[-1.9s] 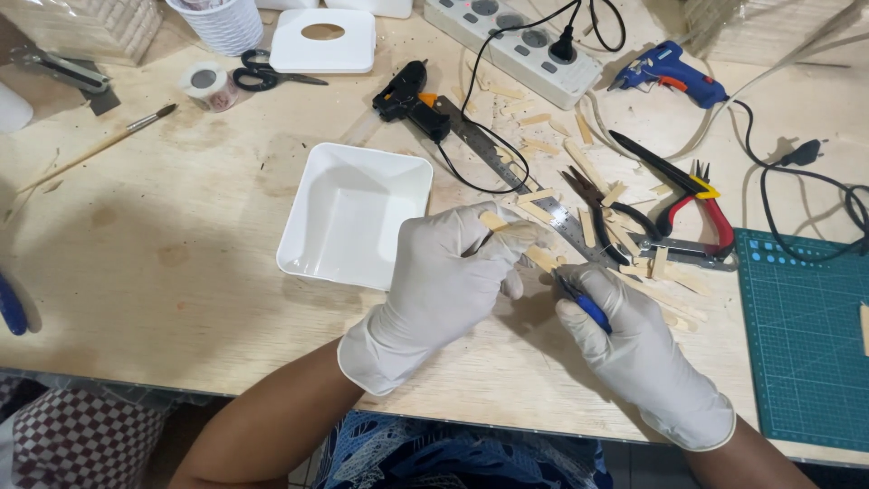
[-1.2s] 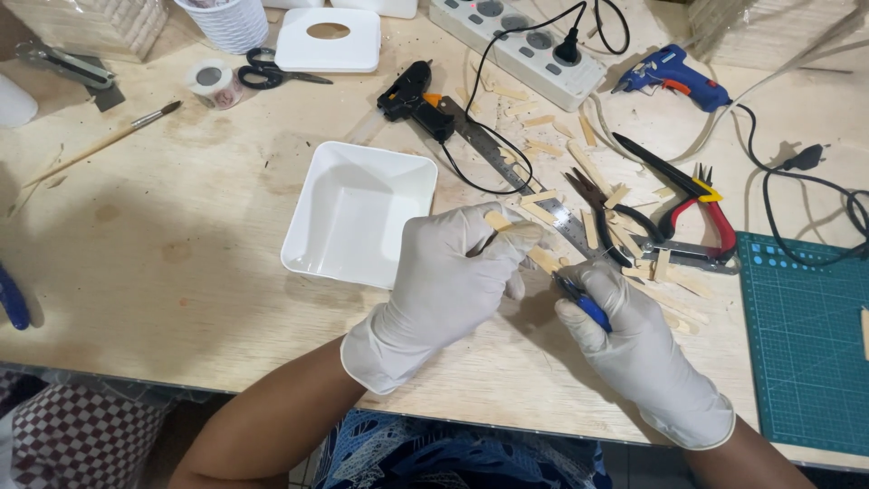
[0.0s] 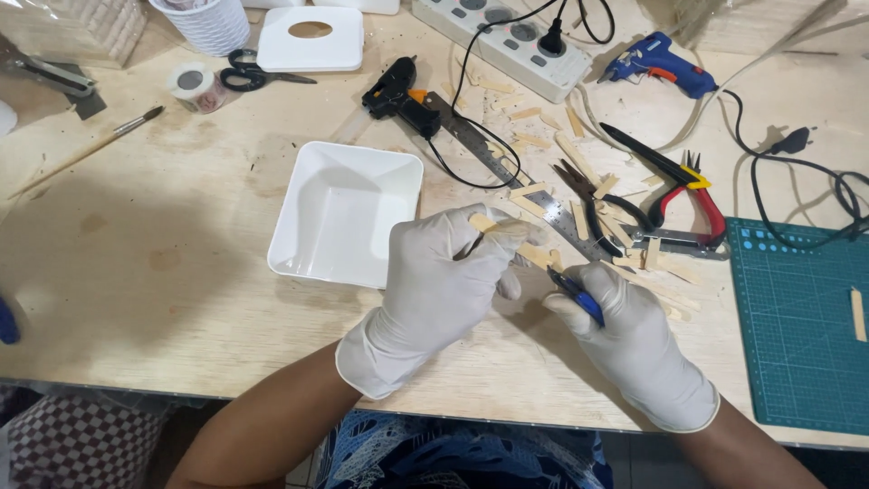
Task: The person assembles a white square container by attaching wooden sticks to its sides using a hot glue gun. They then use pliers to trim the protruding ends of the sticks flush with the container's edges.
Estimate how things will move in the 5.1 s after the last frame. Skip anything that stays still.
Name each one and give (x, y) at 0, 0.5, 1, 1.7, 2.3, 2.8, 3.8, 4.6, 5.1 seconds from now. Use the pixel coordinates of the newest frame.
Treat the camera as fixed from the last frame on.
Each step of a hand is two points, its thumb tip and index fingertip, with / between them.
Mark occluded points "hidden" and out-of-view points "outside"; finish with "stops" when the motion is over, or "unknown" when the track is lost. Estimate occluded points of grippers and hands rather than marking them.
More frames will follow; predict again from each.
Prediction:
wooden craft stick: (513, 240) (508, 238) (511, 241) (506, 234) (506, 237) (508, 238) (510, 247) (517, 266) (486, 237)
blue-handled cutting pliers: (576, 293) (571, 282) (572, 285) (574, 291) (575, 295) (573, 292) (569, 284) (585, 285) (552, 298)
left hand: (524, 228)/(538, 236) (513, 223)/(509, 219) (518, 228)/(511, 212) (516, 221)/(507, 281) (519, 227)/(491, 284) (523, 227)/(534, 239) (521, 231)/(536, 232) (523, 255)/(539, 245) (483, 210)/(502, 235)
right hand: (551, 304)/(574, 284) (537, 287)/(552, 262) (552, 293)/(555, 261) (553, 297)/(551, 272) (556, 300)/(555, 282) (554, 297)/(561, 276) (545, 286)/(544, 248) (555, 293)/(579, 271) (523, 296)/(534, 281)

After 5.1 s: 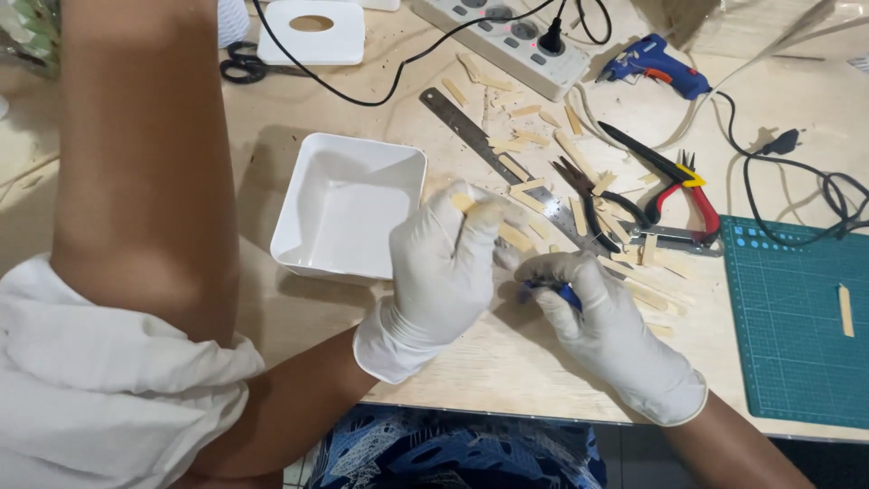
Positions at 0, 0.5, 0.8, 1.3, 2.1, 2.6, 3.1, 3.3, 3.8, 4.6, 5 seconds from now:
wooden craft stick: (494, 223) (518, 229) (536, 241) (532, 237) (502, 222) (488, 227) (488, 229) stops
blue-handled cutting pliers: (554, 289) (580, 269) (595, 235) (583, 231) (582, 251) (565, 297) (565, 299) (563, 297) (562, 294) (565, 296) (563, 302)
left hand: (492, 195)/(510, 221) (529, 207)/(544, 216) (537, 216)/(551, 238) (532, 232)/(539, 235) (516, 218)/(457, 249) (488, 226)/(471, 245) (491, 226)/(472, 246) (492, 226)/(469, 246) (490, 224)/(479, 243) (495, 223)/(458, 250) (497, 226)/(478, 251)
right hand: (525, 287)/(536, 273) (580, 267)/(570, 218) (597, 239)/(565, 202) (587, 218)/(587, 215) (597, 258)/(568, 237) (558, 307)/(530, 287) (565, 310)/(540, 287) (560, 307)/(533, 287) (556, 304)/(532, 292) (560, 304)/(541, 286) (555, 310)/(548, 296)

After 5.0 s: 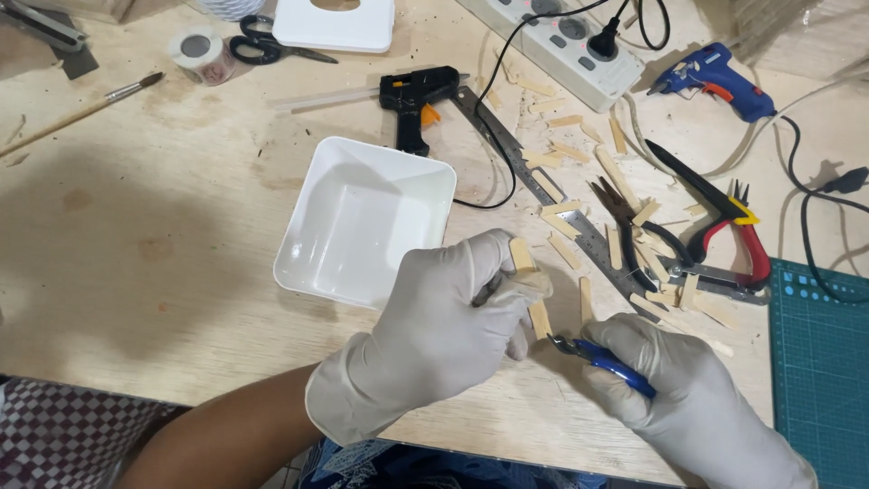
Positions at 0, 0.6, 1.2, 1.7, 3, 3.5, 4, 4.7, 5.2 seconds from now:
wooden craft stick: (531, 289) (530, 290) (530, 269) (567, 324) (566, 398) (564, 390) (569, 376) (591, 384) (583, 417)
blue-handled cutting pliers: (600, 360) (587, 351) (609, 327) (697, 335) (687, 380) (694, 395) (676, 364) (675, 341) (671, 357)
left hand: (542, 280)/(516, 306) (539, 287)/(503, 308) (549, 263)/(545, 245) (585, 324)/(571, 306) (580, 397)/(561, 389) (555, 364)/(554, 371) (564, 357)/(560, 359) (580, 374)/(584, 374) (585, 420)/(595, 423)
right hand: (591, 369)/(583, 349) (557, 359)/(589, 340) (579, 330)/(576, 293) (621, 349)/(626, 350) (617, 409)/(622, 403) (623, 424)/(623, 418) (623, 397)/(618, 399) (651, 388)/(635, 398) (623, 373)/(622, 389)

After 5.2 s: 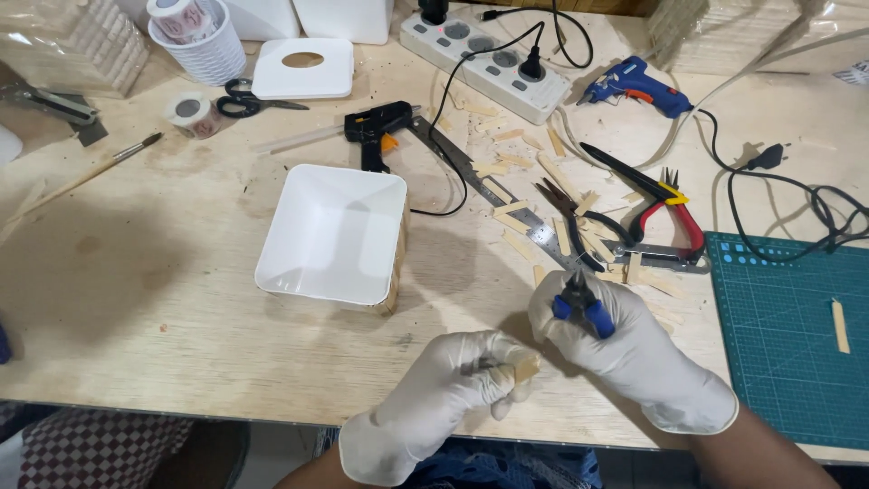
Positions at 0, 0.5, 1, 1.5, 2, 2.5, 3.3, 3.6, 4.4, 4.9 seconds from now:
wooden craft stick: (521, 371) (506, 348) (521, 367) (532, 369) (527, 362) (513, 368) (455, 343) (450, 350) (539, 300) (507, 266)
blue-handled cutting pliers: (581, 304) (578, 302) (594, 348) (595, 377) (593, 350) (570, 361) (577, 273) (536, 255) stops
left hand: (523, 373)/(532, 374) (485, 348)/(497, 345) (518, 361)/(503, 388) (532, 403)/(526, 393) (530, 376)/(531, 379) (522, 356)/(528, 347) (455, 331)/(468, 319) (462, 352)/(456, 320) (530, 296)/(537, 325) (497, 272)/(525, 280)
right hand: (545, 324)/(546, 337) (529, 334)/(528, 341) (542, 352)/(544, 353) (556, 339)/(557, 344) (539, 340)/(548, 338) (520, 330)/(526, 329) (540, 284)/(538, 273) (512, 268)/(527, 230) (606, 178)/(611, 172) (573, 151)/(578, 137)

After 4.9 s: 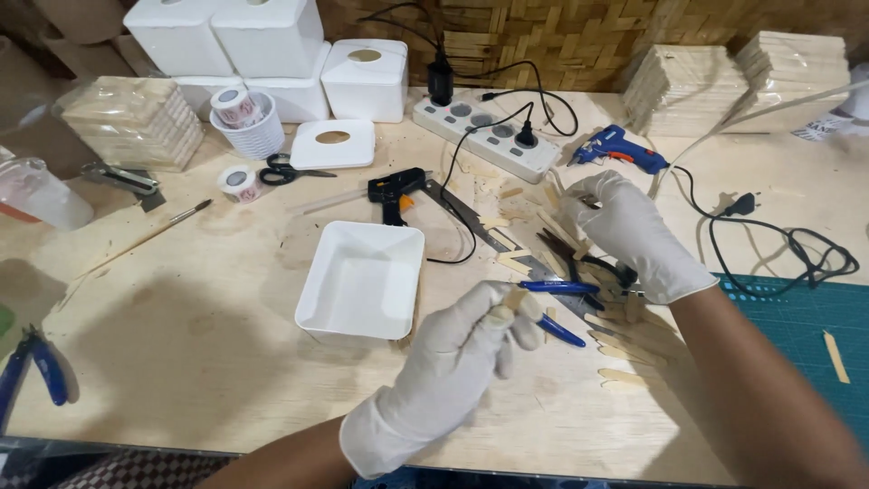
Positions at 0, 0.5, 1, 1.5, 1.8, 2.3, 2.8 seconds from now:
wooden craft stick: (513, 300) (240, 159) (247, 162) (206, 157) (202, 159) (238, 165) (329, 161)
black hot glue gun: (395, 190) (395, 190) (379, 188) (388, 193) (396, 190) (404, 186) (446, 85)
left hand: (505, 306)/(529, 311) (256, 180)/(247, 170) (259, 181)/(252, 169) (220, 176)/(209, 163) (218, 179)/(205, 166) (250, 183)/(240, 172) (324, 178)/(322, 163)
right hand: (566, 207)/(569, 195) (414, 197)/(418, 186) (360, 213)/(384, 174) (382, 209)/(398, 171) (396, 205)/(412, 175) (408, 208)/(427, 192) (442, 113)/(449, 98)

